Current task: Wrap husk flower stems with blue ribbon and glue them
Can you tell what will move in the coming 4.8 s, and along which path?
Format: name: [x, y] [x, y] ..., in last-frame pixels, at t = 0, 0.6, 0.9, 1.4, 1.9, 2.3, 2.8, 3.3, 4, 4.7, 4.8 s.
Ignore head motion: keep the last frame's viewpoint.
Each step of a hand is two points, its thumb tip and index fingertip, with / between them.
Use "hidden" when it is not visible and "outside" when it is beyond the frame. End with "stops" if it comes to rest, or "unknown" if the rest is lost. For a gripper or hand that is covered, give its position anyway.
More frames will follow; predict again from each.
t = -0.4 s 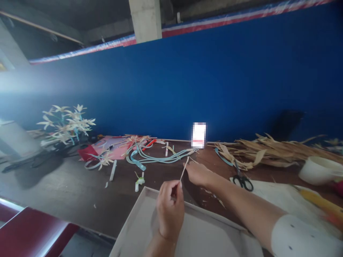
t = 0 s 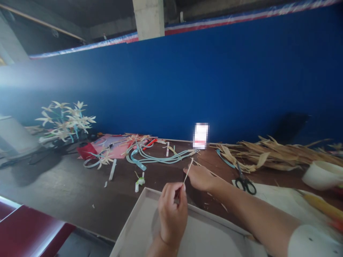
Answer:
thin tan husk stem: [188, 171] [188, 169] [187, 170] [187, 170] [189, 168] [189, 157] [190, 155] [188, 153] stops
left hand: [182, 189]/[184, 187] [181, 187]/[184, 187] [181, 187]/[184, 188] [181, 188]/[183, 189] [184, 181]/[186, 182] [187, 164]/[187, 166] [188, 161]/[188, 163] [185, 160]/[187, 161] stops
right hand: [189, 175]/[187, 175] [186, 167]/[186, 167] [188, 167]/[185, 165] [189, 167]/[189, 170] [209, 165]/[210, 167] [220, 169]/[221, 170] [208, 172]/[211, 176] [198, 173]/[201, 176] [194, 173]/[197, 176] [195, 169]/[197, 171] [193, 167]/[196, 172]

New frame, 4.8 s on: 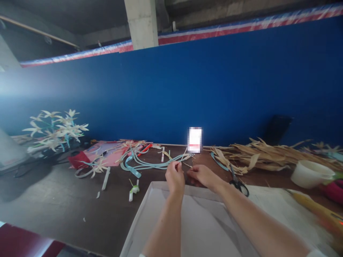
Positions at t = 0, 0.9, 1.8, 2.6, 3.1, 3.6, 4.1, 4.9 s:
thin tan husk stem: [182, 157] [192, 160] [211, 165] [213, 167] [209, 166] [204, 172] [204, 165] [202, 165]
left hand: [179, 164]/[180, 165] [189, 165]/[190, 166] [206, 172]/[205, 175] [209, 176]/[208, 174] [203, 173]/[203, 173] [201, 173]/[204, 173] [195, 167]/[192, 159] [203, 170]/[203, 170]
right hand: [187, 172]/[190, 177] [201, 168]/[200, 171] [211, 170]/[205, 169] [213, 169]/[211, 171] [211, 171]/[208, 171] [214, 174]/[208, 174] [211, 173]/[208, 175] [210, 174]/[207, 178]

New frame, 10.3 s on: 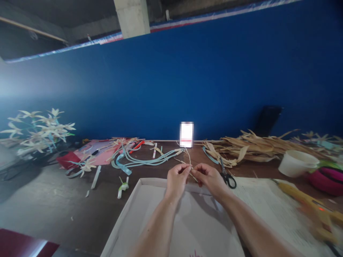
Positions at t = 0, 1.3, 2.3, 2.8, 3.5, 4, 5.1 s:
thin tan husk stem: [190, 159] [190, 159] [200, 161] stops
left hand: [190, 166]/[191, 166] [190, 166]/[190, 167] [199, 173]/[198, 174] [199, 177]/[198, 177] [199, 174]/[201, 173] [199, 174]/[202, 170] [197, 170]/[200, 173]
right hand: [193, 170]/[195, 174] [193, 171]/[193, 170] [200, 162]/[202, 168] [202, 161]/[202, 167] [204, 159]/[210, 168] [205, 159]/[209, 168] [202, 162]/[204, 167]

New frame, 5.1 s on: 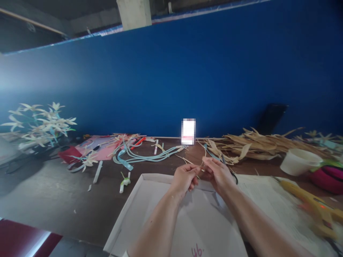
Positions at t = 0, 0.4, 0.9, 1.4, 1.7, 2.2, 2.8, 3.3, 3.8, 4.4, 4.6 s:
left hand: [200, 167]/[202, 169] [200, 167]/[200, 170] [200, 167]/[201, 170] [199, 167]/[199, 171] [199, 167]/[200, 170] [198, 167]/[199, 171] [197, 168]/[198, 171] [199, 170]/[198, 175] [197, 173]/[197, 178] stops
right hand: [205, 158]/[207, 164] [205, 158]/[206, 162] [206, 158]/[205, 162] [205, 158]/[205, 163] [205, 158]/[205, 163] [207, 157]/[204, 160] [204, 159]/[203, 161] [206, 162]/[206, 166] [207, 166]/[206, 170] stops

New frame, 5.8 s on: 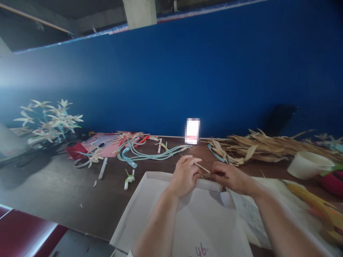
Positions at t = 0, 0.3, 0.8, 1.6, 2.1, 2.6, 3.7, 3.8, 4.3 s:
thin tan husk stem: [206, 166] [206, 173] [208, 177] [206, 165] stops
right hand: [212, 175]/[216, 179] [213, 173]/[215, 178] [215, 177]/[216, 180] [210, 163]/[209, 166] [209, 161]/[207, 165] stops

